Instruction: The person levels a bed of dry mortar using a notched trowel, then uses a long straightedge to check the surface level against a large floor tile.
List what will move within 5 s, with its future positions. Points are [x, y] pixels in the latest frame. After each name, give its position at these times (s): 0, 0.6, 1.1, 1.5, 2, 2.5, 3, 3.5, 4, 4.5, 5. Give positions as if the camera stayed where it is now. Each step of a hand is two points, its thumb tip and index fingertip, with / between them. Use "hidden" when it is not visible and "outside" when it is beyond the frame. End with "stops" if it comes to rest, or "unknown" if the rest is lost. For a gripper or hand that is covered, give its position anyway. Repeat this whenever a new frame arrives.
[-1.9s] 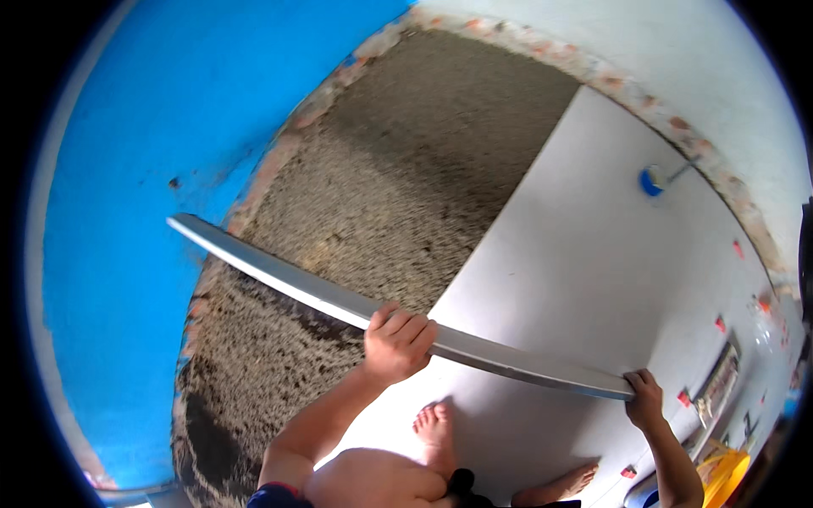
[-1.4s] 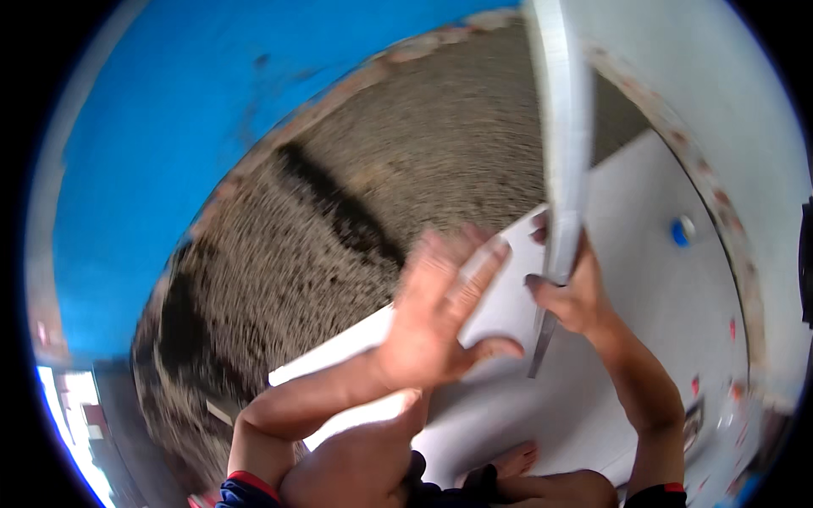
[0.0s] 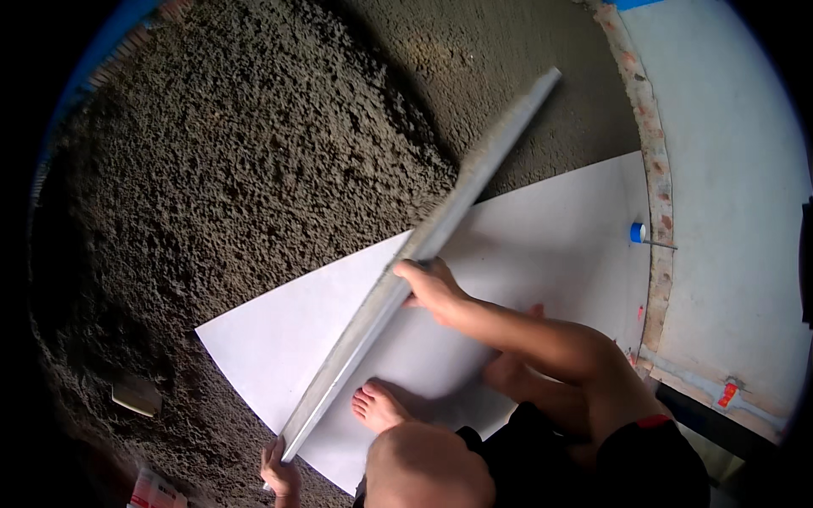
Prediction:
long aluminum straightedge: [417, 254] [378, 238] [316, 233] [296, 222] [325, 269] [209, 307] [377, 241] [405, 240] [448, 254] stops
notched trowel with cream handle: [135, 396] [135, 396] [135, 396] [135, 396] [135, 396] [135, 396] [135, 396] [135, 396] [120, 381] [165, 154] [166, 136]
left hand: [286, 452]/[278, 438] [328, 454]/[313, 447] [332, 462]/[321, 457] [365, 462]/[355, 460] [401, 467]/[391, 463] [368, 460]/[356, 453] [361, 462]/[347, 452] [352, 405]/[321, 393] [284, 344]/[264, 330] [279, 347]/[249, 326] [275, 331]/[245, 306]
right hand: [393, 265]/[394, 270] [359, 274]/[370, 283] [293, 276]/[305, 261] [296, 317]/[312, 308] [309, 360]/[313, 345] [235, 367]/[254, 354] [365, 270]/[363, 270] [414, 191]/[436, 200] [126, 392]/[129, 372] [163, 134]/[177, 128] [167, 158]/[175, 143]

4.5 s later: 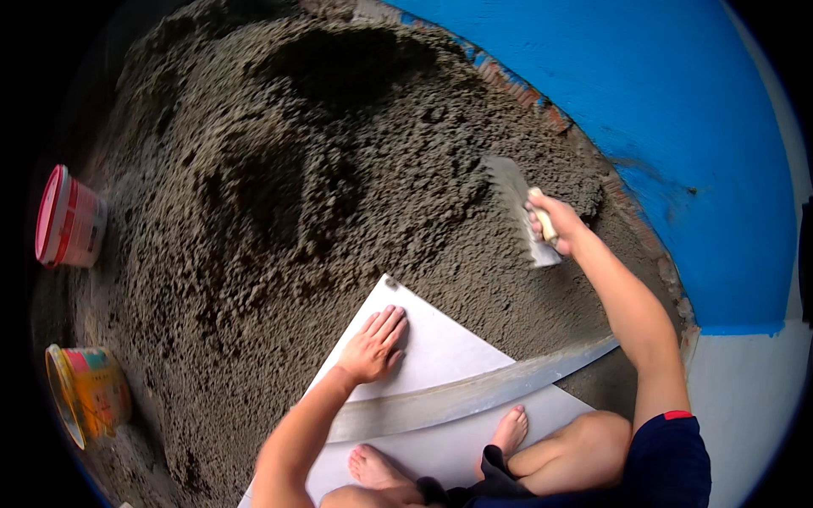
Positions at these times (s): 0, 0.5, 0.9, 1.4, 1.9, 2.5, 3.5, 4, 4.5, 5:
notched trowel with cream handle: [528, 211] [502, 184] [331, 126] [485, 264] [386, 152] [506, 142] [473, 90] [464, 134] [444, 83] [352, 146]
left hand: [401, 352]/[404, 319] [409, 341]/[412, 307] [410, 340]/[412, 307] [419, 340]/[420, 306] stops
right hand: [529, 198]/[530, 203] [480, 187]/[486, 187] [318, 142]/[321, 140] [500, 287]/[495, 275] [362, 173]/[367, 172] [489, 137]/[491, 141] [442, 96]/[444, 99] [450, 132]/[450, 135] [411, 109]/[415, 108] [325, 167]/[333, 161]

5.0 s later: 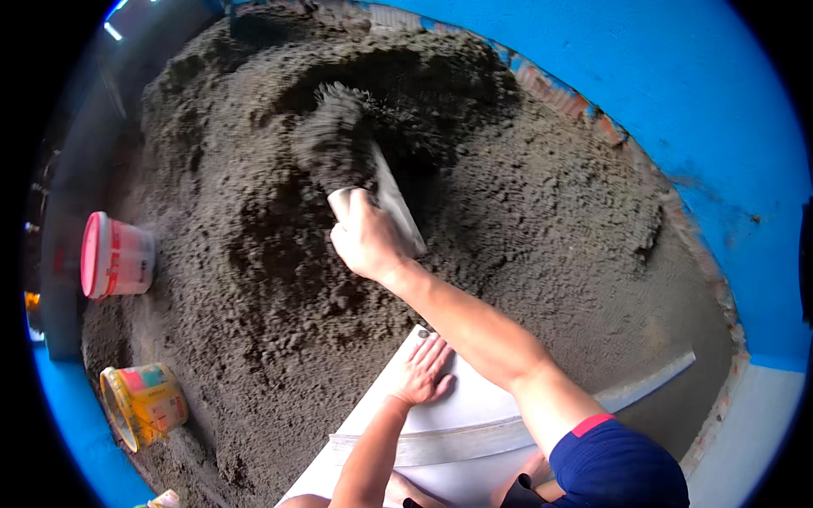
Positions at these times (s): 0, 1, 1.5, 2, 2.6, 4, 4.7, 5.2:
long aluminum straightedge: [511, 434] [511, 434] [547, 413] [526, 372] [474, 332] [466, 324] [533, 371] [489, 343]
notched trowel with cream handle: [379, 197] [241, 250] stops
left hand: [452, 378]/[452, 346] [429, 396]/[435, 366] [371, 461]/[389, 446] [356, 478]/[374, 461] [364, 496]/[379, 479] [355, 484]/[359, 466] [367, 479]/[385, 463] [351, 481]/[361, 464]
right hand: [352, 221]/[361, 211] [586, 417]/[571, 429] [576, 406]/[571, 413] [549, 358]/[563, 355] [459, 355]/[496, 332] [470, 321]/[501, 304] [552, 349]/[580, 342] [500, 329]/[536, 313]

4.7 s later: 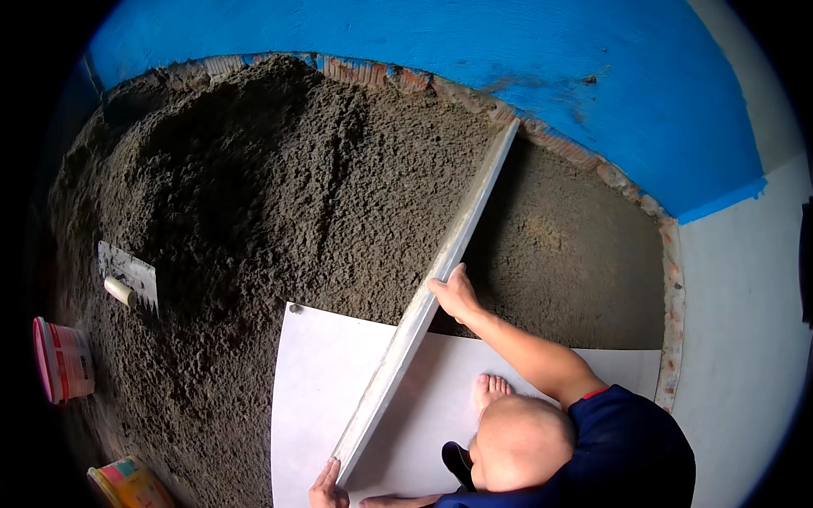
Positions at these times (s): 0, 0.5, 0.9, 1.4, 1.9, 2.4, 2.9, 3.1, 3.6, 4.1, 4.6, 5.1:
long aluminum straightedge: [422, 309] [367, 302] [325, 298] [412, 313] [517, 325] [455, 309] [388, 306] [366, 305] [289, 291] [331, 321] [284, 318] [330, 329]
left hand: [333, 486]/[334, 460] [328, 499]/[323, 475] [329, 503]/[322, 481] [345, 497]/[343, 474] [398, 461]/[411, 437] [349, 478]/[356, 452] [336, 501]/[329, 477] [333, 500]/[326, 479] [329, 504]/[319, 483] outside/[333, 507] outside/[338, 506] outside
right hand: [429, 281]/[460, 266] [363, 280]/[397, 255] [318, 288]/[350, 259] [414, 290]/[448, 270] [544, 283]/[554, 280] [471, 278]/[492, 272] [388, 281]/[413, 267] [364, 278]/[390, 262] [283, 273]/[307, 243] [319, 331]/[349, 295] [275, 332]/[297, 288] [317, 352]/[344, 315]

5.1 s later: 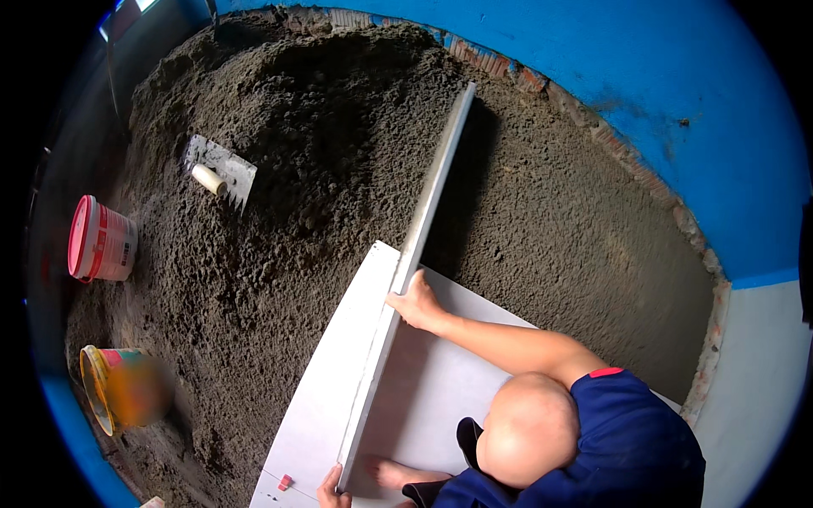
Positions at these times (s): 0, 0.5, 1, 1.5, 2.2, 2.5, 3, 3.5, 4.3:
long aluminum straightedge: [400, 282] [503, 324] [515, 317] [424, 271] [358, 285] [340, 282] [373, 297] [451, 289] [559, 341]
left hand: [344, 488]/[344, 467] [342, 465]/[351, 442] [346, 436]/[362, 415] [316, 453]/[323, 426] [335, 490]/[339, 465] [338, 503]/[340, 479] [338, 507]/[340, 484] [327, 471]/[334, 448] [362, 369]/[383, 355]
right hand: [387, 295]/[421, 270] [512, 319]/[527, 313] [534, 303]/[548, 302] [423, 253]/[460, 239] [348, 330]/[377, 300] [333, 326]/[361, 296] [357, 326]/[367, 321] [438, 295]/[445, 295] [576, 337]/[575, 341]

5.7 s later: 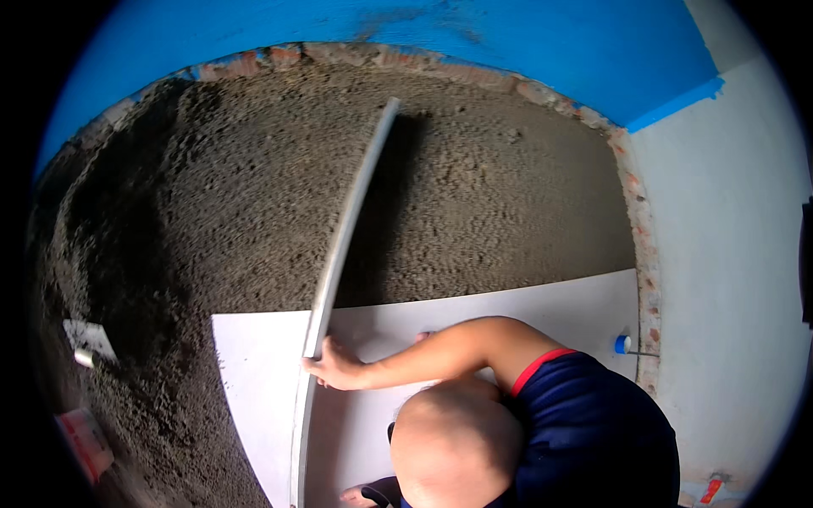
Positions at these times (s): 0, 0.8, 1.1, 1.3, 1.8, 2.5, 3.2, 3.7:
long aluminum straightedge: [323, 305] [299, 299] [408, 279] [457, 287] [413, 302] [214, 408] [152, 499] [175, 482]
left hand: outside [313, 496]/[299, 483] [307, 439]/[307, 420] [328, 412]/[335, 394] [303, 450]/[305, 431] outside [298, 494]/[261, 496] [284, 471]/[259, 467]
right hand: [300, 362]/[319, 350] [294, 293]/[310, 282] [433, 243]/[433, 246] [497, 249]/[501, 249] [446, 268]/[452, 268] [195, 376]/[203, 353] outside [222, 498]/[215, 487]

